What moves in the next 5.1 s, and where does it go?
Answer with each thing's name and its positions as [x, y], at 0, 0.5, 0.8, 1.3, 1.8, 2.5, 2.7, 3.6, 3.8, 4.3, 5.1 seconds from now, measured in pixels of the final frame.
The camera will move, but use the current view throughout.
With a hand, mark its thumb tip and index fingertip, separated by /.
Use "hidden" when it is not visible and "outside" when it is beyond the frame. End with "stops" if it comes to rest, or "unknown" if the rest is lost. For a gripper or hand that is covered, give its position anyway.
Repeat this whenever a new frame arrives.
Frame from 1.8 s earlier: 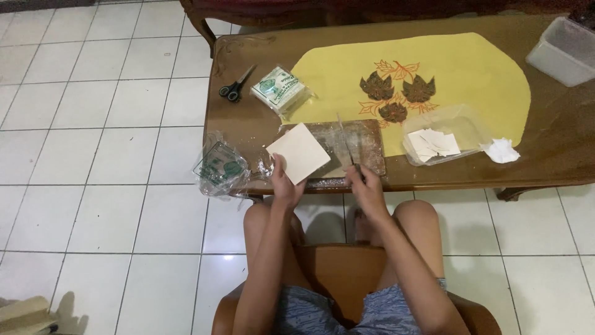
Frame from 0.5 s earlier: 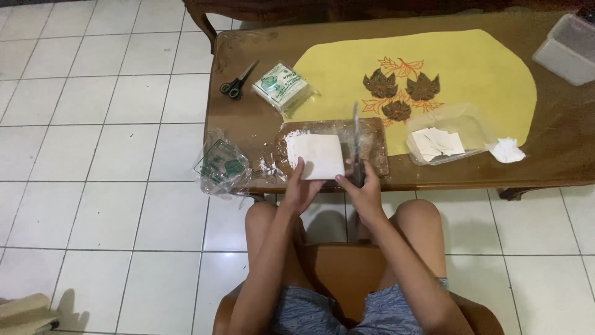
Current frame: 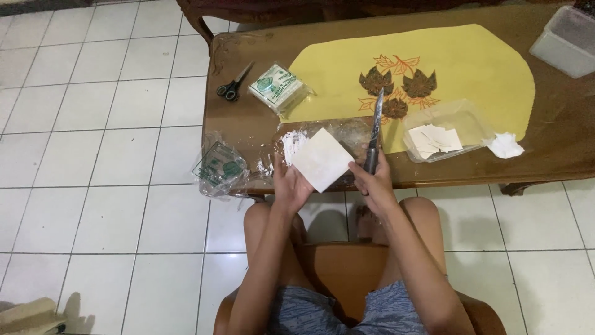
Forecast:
white square slab of dough sheets: [322, 160] [326, 175] [324, 172] [297, 157] [294, 155] [293, 155] [294, 156] [292, 153] [291, 155] [288, 153] [294, 155]
black-handled knife: [376, 132] [383, 131] [370, 135] [318, 173] [308, 183] [311, 178] stops
left hand: [275, 152]/[310, 143] [292, 154]/[337, 157] [307, 160]/[324, 162] [273, 152]/[296, 148] [268, 154]/[292, 146] [269, 155]/[293, 144] [269, 156]/[292, 144] [269, 154]/[288, 145] stops
right hand: [349, 163]/[361, 149] [352, 161]/[367, 147] [355, 159]/[368, 146] [331, 185]/[331, 186] [322, 193]/[325, 203] [325, 188]/[326, 198] [324, 191]/[324, 201] [322, 182]/[325, 196] [318, 189]/[321, 202] [322, 188]/[325, 199] [323, 187]/[325, 200]

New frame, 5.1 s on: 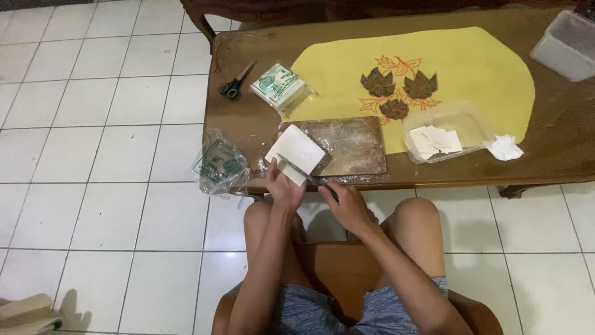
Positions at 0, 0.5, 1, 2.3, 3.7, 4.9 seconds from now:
black-handled knife: [309, 177] [310, 173] [310, 177] [312, 172] [310, 175] [326, 161]
right hand: [324, 186]/[326, 198] [324, 182]/[330, 198] [323, 187]/[327, 199] [324, 179]/[328, 191] [322, 183]/[325, 191] [337, 170]/[338, 182]

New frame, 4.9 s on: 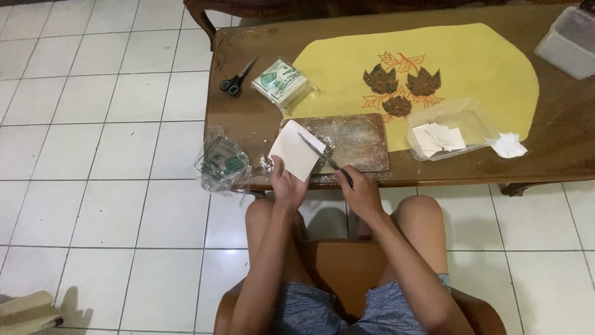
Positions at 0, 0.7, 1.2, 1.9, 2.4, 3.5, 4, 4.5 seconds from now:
left hand: [270, 151]/[290, 139] [270, 149]/[291, 139] [269, 150]/[290, 139] [271, 147]/[291, 140] [277, 138]/[299, 133] [274, 144]/[296, 137] stops

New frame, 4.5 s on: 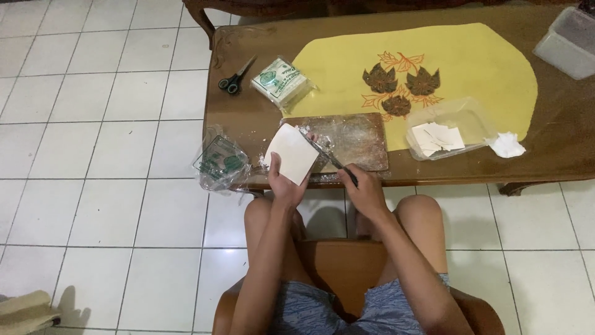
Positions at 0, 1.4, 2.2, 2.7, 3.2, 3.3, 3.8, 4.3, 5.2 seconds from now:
black-handled knife: [332, 158] [335, 158] [320, 166] [327, 161] [328, 161] [323, 165] [326, 164] [334, 159] [333, 161]
left hand: [270, 146]/[291, 140] [269, 146]/[291, 140] [272, 139]/[294, 132] [270, 137]/[295, 130] [272, 136]/[297, 130] [272, 138]/[297, 131] [270, 137]/[295, 130] [268, 141]/[289, 133] [266, 140]/[289, 131]

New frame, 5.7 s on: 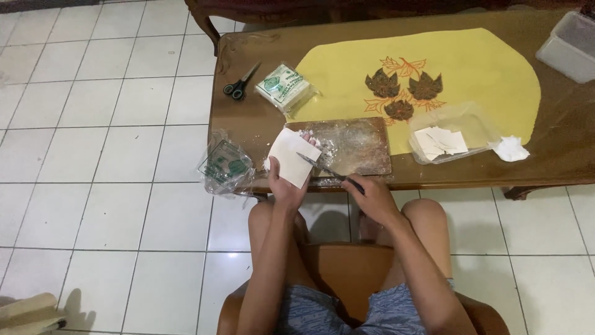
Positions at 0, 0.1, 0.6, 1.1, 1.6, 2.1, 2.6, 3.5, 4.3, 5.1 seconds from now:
black-handled knife: [331, 172] [334, 169] [341, 168] [339, 171] [341, 167] [339, 171] [343, 168] [337, 171] [342, 169] [342, 169]
right hand: [345, 177]/[348, 189] [347, 175]/[350, 188] [355, 175]/[355, 174] [353, 178]/[355, 179] [357, 173]/[357, 179] [352, 178]/[354, 180] [354, 174]/[355, 173] [350, 179]/[352, 178] [356, 173]/[361, 183] [355, 175]/[358, 182]

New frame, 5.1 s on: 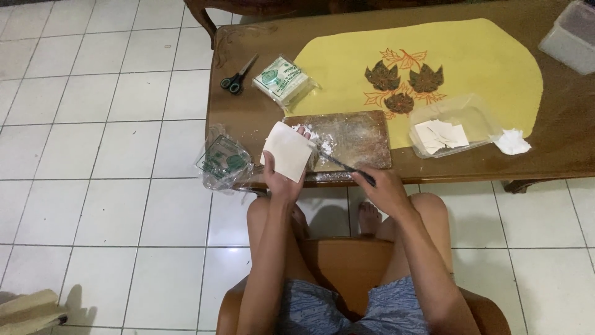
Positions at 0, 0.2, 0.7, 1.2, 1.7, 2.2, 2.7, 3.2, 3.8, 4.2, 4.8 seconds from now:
right hand: [354, 170]/[357, 177] [358, 166]/[358, 173] [353, 172]/[355, 174] [350, 173]/[351, 177] [352, 168]/[353, 179] [351, 168]/[354, 177] [354, 167]/[355, 176] [349, 171]/[349, 178] [349, 172]/[348, 177] [348, 172]/[347, 179] [345, 178]/[345, 182]

